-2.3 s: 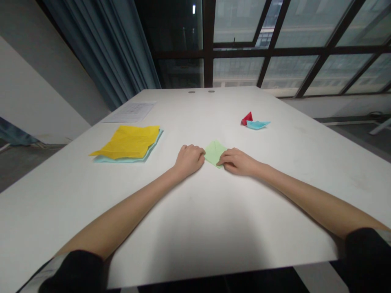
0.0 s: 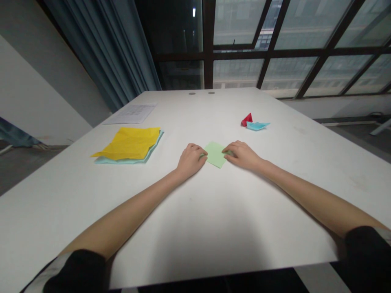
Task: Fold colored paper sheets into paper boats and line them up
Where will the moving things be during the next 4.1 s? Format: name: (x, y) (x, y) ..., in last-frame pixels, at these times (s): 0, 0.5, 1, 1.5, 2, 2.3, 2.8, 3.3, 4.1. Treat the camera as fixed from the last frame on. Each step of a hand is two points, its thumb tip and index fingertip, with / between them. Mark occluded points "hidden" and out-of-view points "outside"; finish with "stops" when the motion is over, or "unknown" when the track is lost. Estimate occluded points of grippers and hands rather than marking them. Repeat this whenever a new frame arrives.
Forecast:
left hand: (206, 157)/(208, 155) (203, 155)/(205, 151) (203, 159)/(209, 160) (211, 160)/(212, 159) (202, 155)/(201, 152) (200, 157)/(206, 155) (204, 161)/(209, 161) (208, 159)/(209, 157) (215, 149)/(209, 146)
right hand: (225, 156)/(223, 152) (230, 152)/(226, 147) (233, 154)/(225, 157) (220, 163)/(216, 158) (223, 162)/(221, 156) (222, 162)/(221, 156) (224, 165)/(216, 166) (220, 170)/(216, 168) (215, 158)/(215, 152)

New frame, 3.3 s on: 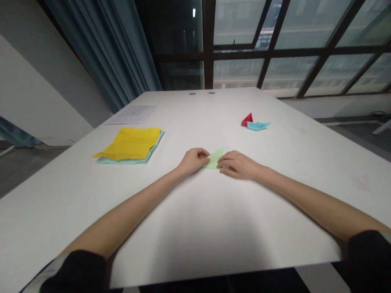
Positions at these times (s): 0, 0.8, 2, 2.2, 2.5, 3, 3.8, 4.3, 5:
light green origami paper: (214, 160) (215, 154) (218, 156) (216, 156) (215, 151) (217, 158) (218, 159) stops
left hand: (209, 160)/(210, 158) (216, 150)/(210, 147) (209, 157)/(210, 147) (206, 155)/(210, 147) (207, 150)/(212, 148) (211, 159)/(215, 155) (218, 170)/(216, 162) (212, 157)/(216, 152) (208, 159)/(213, 160)
right hand: (222, 171)/(217, 169) (216, 160)/(216, 153) (227, 152)/(218, 143) (227, 152)/(218, 145) (222, 148)/(218, 147) (225, 156)/(216, 152) (224, 167)/(221, 158) (224, 154)/(222, 154) (225, 157)/(222, 157)

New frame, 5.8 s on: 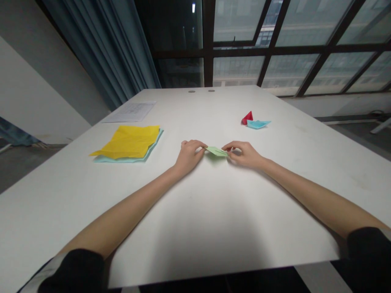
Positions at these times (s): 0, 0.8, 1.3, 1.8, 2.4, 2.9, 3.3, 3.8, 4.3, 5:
light green origami paper: (217, 152) (218, 157) (219, 160) (219, 159) (214, 145) (217, 150) (218, 149) (218, 154) (217, 156) (216, 149)
left hand: (204, 150)/(208, 149) (210, 156)/(211, 155) (209, 160)/(215, 159) (219, 163)/(215, 160) (217, 149)/(213, 149) (211, 150)/(214, 143) (213, 147)/(214, 145) (217, 151)/(215, 148) (214, 147)/(214, 146) (214, 150)/(211, 144)
right hand: (231, 154)/(222, 151) (228, 155)/(226, 154) (229, 160)/(223, 159) (223, 159)/(219, 155) (217, 156)/(219, 150) (224, 153)/(220, 141) (223, 146)/(221, 144) (220, 150)/(219, 145) (223, 150)/(222, 151) (219, 148)/(220, 146)

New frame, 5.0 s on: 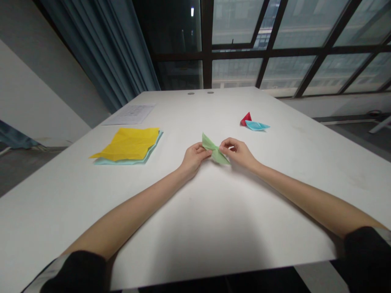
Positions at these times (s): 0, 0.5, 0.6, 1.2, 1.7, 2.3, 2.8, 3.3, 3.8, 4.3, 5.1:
light green origami paper: (216, 151) (215, 149) (215, 149) (218, 155) (218, 159) (218, 162) (221, 163) (221, 163) (243, 136) (253, 133) (256, 132)
left hand: (214, 152)/(211, 146) (214, 151)/(211, 147) (214, 151)/(211, 148) (208, 153)/(208, 152) (211, 162)/(215, 161) (218, 165)/(219, 159) (221, 165)/(219, 158) (221, 165)/(217, 159) (213, 165)/(207, 155) (211, 166)/(205, 155) (210, 167)/(206, 154)
right hand: (219, 150)/(219, 148) (218, 157)/(221, 158) (219, 157)/(221, 158) (226, 157)/(226, 157) (220, 156)/(218, 153) (225, 162)/(220, 161) (226, 162)/(222, 160) (224, 163)/(223, 161) (247, 138)/(245, 136) (255, 133)/(253, 132) (222, 168)/(217, 149)

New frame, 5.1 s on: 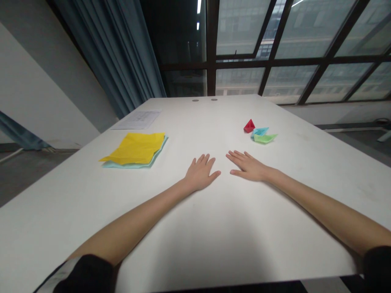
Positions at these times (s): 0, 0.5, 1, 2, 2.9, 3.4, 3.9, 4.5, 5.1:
yellow paper sheet: (137, 149) (137, 149) (134, 148) (201, 155) (219, 162) (221, 160) (221, 159) (223, 164) (225, 168)
left hand: (220, 172)/(215, 160) (163, 147)/(156, 140) (151, 151)/(147, 153) (216, 161)/(211, 166) (212, 166)/(213, 158) (202, 161)/(197, 153) (200, 160)/(201, 152) (198, 159)/(201, 156) (209, 162)/(213, 161)

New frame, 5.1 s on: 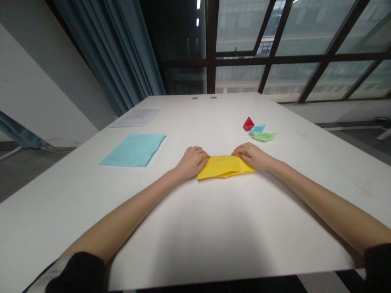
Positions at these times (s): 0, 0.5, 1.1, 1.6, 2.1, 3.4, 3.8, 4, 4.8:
yellow paper sheet: (224, 166) (221, 165) (220, 166) (219, 167) (223, 167) (219, 158) (220, 159) (220, 158) (221, 166)
left hand: (207, 160)/(211, 160) (217, 166)/(217, 158) (212, 174)/(208, 156) (210, 174)/(206, 155) (204, 153)/(201, 145) (201, 160)/(194, 149) (197, 159)/(198, 154) (195, 159)/(198, 153) (199, 158)/(206, 158)
right hand: (239, 155)/(231, 157) (224, 164)/(218, 157) (232, 174)/(226, 155) (238, 177)/(230, 166) (233, 156)/(231, 158) (239, 157)/(239, 155) (240, 159)/(238, 152) (240, 159)/(239, 153) (242, 153)/(234, 155)

